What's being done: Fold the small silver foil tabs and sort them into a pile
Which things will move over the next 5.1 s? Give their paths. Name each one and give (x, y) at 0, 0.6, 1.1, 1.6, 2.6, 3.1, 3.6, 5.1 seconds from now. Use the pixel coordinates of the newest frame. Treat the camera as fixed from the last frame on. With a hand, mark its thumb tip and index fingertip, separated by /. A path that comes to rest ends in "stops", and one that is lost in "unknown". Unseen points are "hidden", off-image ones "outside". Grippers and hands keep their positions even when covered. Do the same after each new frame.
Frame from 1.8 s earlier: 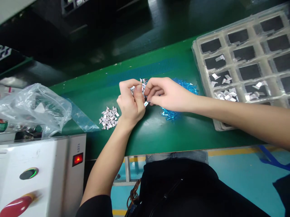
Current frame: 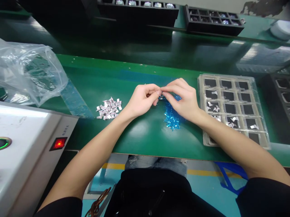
small silver foil tab: hidden hidden hidden hidden (109, 102) (135, 92) (165, 91) (168, 90)
left hand: (167, 93)/(162, 98) (122, 95)/(123, 90) (118, 100)/(115, 102) (116, 101)/(114, 103) (109, 104)/(106, 103) (136, 93)/(131, 93) (170, 94)/(164, 94) (169, 95)/(165, 88)
right hand: (163, 92)/(158, 93) (167, 86)/(169, 88) (169, 87)/(169, 90) (171, 87)/(170, 89) (170, 88)/(169, 91) (172, 85)/(171, 88) (170, 82)/(171, 84) (163, 92)/(167, 82)

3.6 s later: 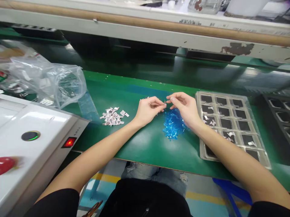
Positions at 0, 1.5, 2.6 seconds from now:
left hand: (169, 107)/(164, 107) (168, 108)/(165, 102) (152, 104)/(155, 105)
right hand: (169, 97)/(170, 99) (163, 105)/(167, 97) (183, 87)/(182, 85)

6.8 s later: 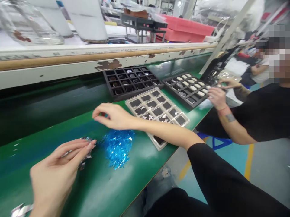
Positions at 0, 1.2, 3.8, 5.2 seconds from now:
left hand: (98, 144)/(87, 146) (97, 140)/(91, 143) (13, 214)/(26, 196) (68, 147)/(58, 149)
right hand: (94, 118)/(95, 122) (90, 136)/(90, 139) (110, 119)/(101, 119) (114, 109)/(110, 109)

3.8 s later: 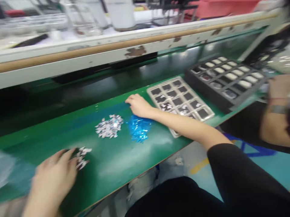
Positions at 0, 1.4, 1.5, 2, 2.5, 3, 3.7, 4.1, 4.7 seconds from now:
small silver foil tab: hidden (104, 121) (109, 119) (110, 121) (115, 122) (115, 120) (115, 120) (115, 121) (110, 118)
left hand: (76, 156)/(82, 149) (104, 120)/(98, 121) (108, 119)/(103, 120) (113, 121)/(107, 121) (118, 122)/(111, 124) (119, 121)/(115, 124) (120, 122)/(117, 124) (120, 123)/(116, 124) (83, 146)/(83, 145)
right hand: (133, 106)/(126, 105) (136, 97)/(133, 97) (136, 98)/(133, 97) (135, 98)/(133, 98) (135, 97)/(133, 99) (114, 118)/(115, 119) (114, 119)/(115, 119) (115, 122)/(111, 118) (113, 119)/(111, 115)

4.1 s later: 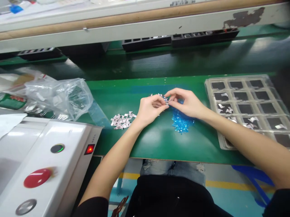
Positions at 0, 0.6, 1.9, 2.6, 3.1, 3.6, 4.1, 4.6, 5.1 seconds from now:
small silver foil tab: hidden hidden (154, 103) (164, 106) (167, 105) (167, 105) (169, 99) (166, 95) hidden
left hand: (170, 106)/(165, 105) (132, 111)/(132, 110) (155, 104)/(154, 104) (165, 106)/(163, 107) (167, 108)/(165, 109) (168, 109)/(165, 109) (145, 94)/(142, 98) (140, 117)/(137, 112) (137, 116)/(135, 116)
right hand: (167, 103)/(164, 98) (168, 100)/(166, 95) (187, 86)/(184, 88) (171, 98)/(170, 99) (170, 103)/(168, 106) (170, 102)/(163, 100) (172, 100)/(168, 98) (172, 98)/(167, 96) (170, 101)/(162, 100)

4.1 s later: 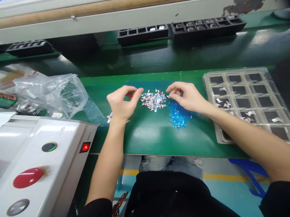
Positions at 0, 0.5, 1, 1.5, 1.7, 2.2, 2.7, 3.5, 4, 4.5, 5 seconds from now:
blue plastic film strip: (152, 85) (152, 85) (152, 85) (152, 85) (152, 85) (156, 82) (161, 81) (158, 81) stops
small silver foil tab: (167, 95) (164, 90) hidden hidden hidden hidden hidden hidden hidden hidden hidden
small silver foil tab: hidden hidden (134, 111) (137, 101) (137, 100) (141, 97) (143, 96) (162, 104) stops
left hand: (142, 89)/(139, 93) (137, 113)/(134, 108) (135, 112)/(133, 113) (139, 102)/(135, 101) (139, 101)/(138, 101) (144, 99)/(141, 96) (145, 93)/(139, 94) (163, 104)/(154, 107) (164, 106)/(157, 108) (164, 106)/(158, 109) (163, 106)/(158, 110)
right hand: (170, 95)/(166, 94) (169, 93)/(164, 91) (168, 96)/(159, 95) (182, 85)/(181, 80) (184, 83)/(183, 80) (186, 81)/(185, 79) (190, 79)/(186, 79) (167, 92)/(166, 93) (163, 101)/(162, 102) (162, 101)/(161, 103) (163, 105)/(156, 102)

